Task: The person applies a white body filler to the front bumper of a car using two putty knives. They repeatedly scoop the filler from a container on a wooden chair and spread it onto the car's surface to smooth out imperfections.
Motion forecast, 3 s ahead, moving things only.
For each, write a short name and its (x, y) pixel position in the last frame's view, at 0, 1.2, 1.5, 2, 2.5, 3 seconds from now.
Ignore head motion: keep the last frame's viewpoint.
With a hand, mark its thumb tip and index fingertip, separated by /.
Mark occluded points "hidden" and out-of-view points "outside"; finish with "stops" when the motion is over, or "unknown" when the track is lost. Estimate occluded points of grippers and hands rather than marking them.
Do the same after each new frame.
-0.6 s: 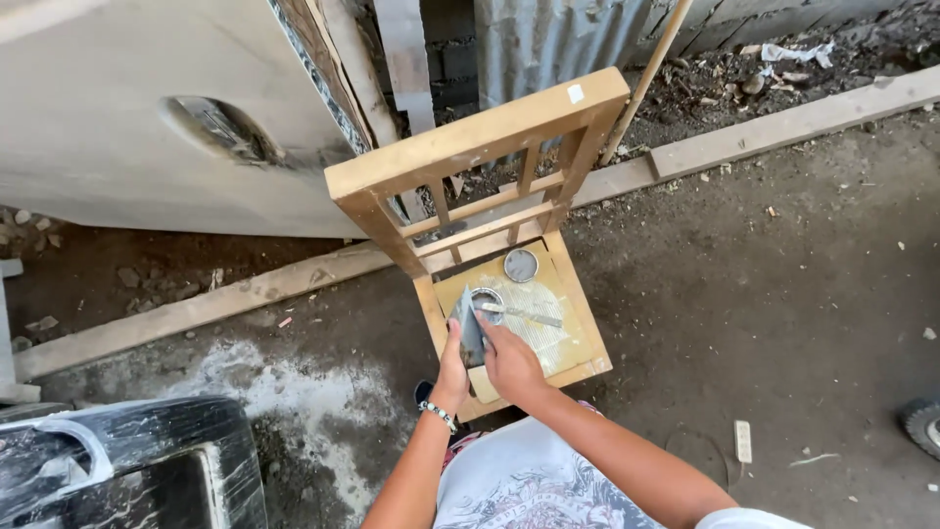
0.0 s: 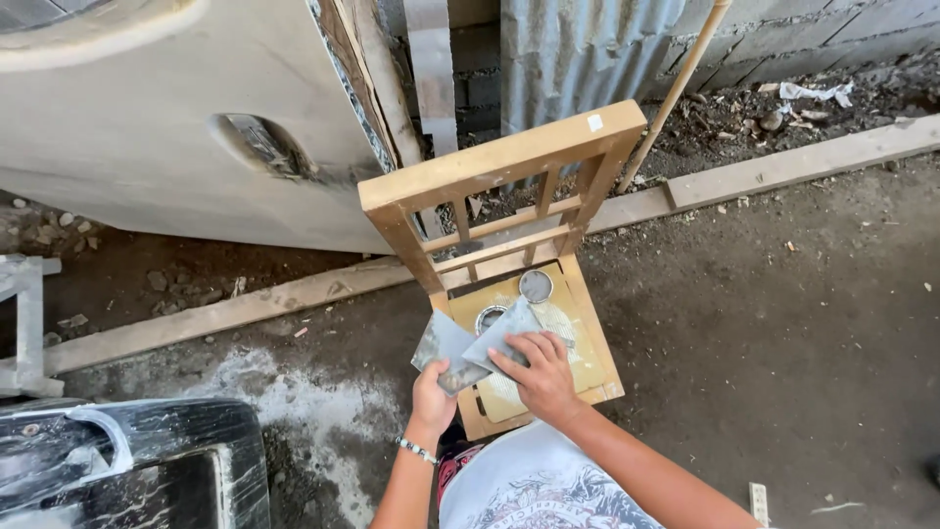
gray metal putty knife: (444, 350) (442, 388) (442, 395) (442, 397) (484, 398) (467, 355)
gray metal putty knife: (504, 335) (462, 356) (458, 354) (469, 346) (490, 316) (537, 367)
left hand: (443, 361)/(456, 350) (457, 356)/(473, 369) (463, 369)/(477, 382) (454, 370)/(473, 380) (485, 363)/(488, 394) (439, 339)/(438, 351)
right hand: (517, 366)/(491, 350) (480, 390)/(457, 367) (478, 394)/(455, 364) (482, 400)/(456, 374) (500, 282)/(503, 291) (547, 332)/(544, 335)

